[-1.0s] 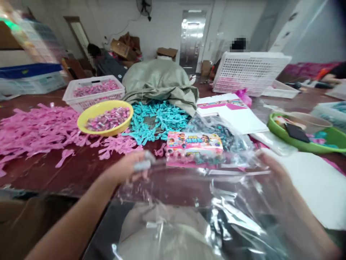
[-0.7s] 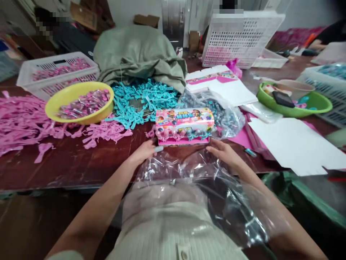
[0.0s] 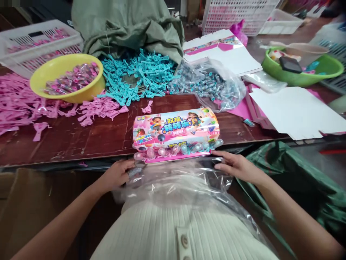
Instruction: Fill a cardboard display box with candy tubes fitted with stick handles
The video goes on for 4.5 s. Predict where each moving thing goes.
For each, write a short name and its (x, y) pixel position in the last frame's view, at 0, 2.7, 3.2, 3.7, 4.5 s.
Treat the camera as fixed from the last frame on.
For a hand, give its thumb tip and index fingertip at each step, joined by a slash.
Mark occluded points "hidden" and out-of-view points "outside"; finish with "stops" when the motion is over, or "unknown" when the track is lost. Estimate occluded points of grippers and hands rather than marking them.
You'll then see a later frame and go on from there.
colorful filled candy display box: (176, 135) (178, 134) (170, 117) (155, 81) (148, 85)
clear plastic wrapping bag: (181, 184) (186, 168) (177, 138) (160, 89) (158, 97)
left hand: (136, 173)/(139, 174) (136, 130)/(144, 121) unknown

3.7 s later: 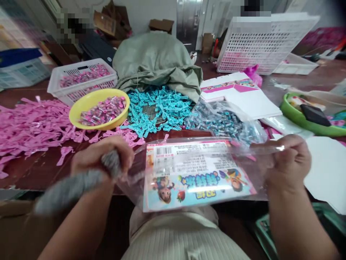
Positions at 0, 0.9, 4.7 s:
colorful filled candy display box: (197, 173) (190, 160) outside
clear plastic wrapping bag: (197, 170) (187, 160) outside
left hand: (106, 160)/(127, 164) (154, 169)/(159, 164) unknown
right hand: (238, 153)/(240, 149) (229, 124)/(228, 120) outside

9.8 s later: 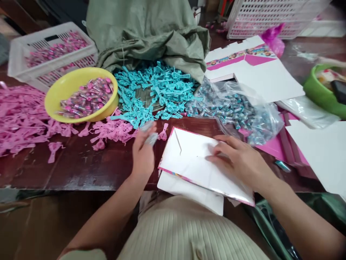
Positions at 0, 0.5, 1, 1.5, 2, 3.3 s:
white and pink folding cardboard box: (203, 166) (205, 169) (214, 108) (221, 130) (221, 74) (202, 129)
left hand: (155, 138)/(151, 128) (184, 174)/(181, 164) (234, 166)/(233, 161) (193, 144)/(197, 140) (189, 129)/(188, 127) (146, 163)/(156, 162)
right hand: (213, 158)/(215, 155) (216, 161)/(221, 156) (224, 186)/(217, 162) (208, 149)/(208, 145) (210, 130)/(202, 126) (257, 160)/(253, 155)

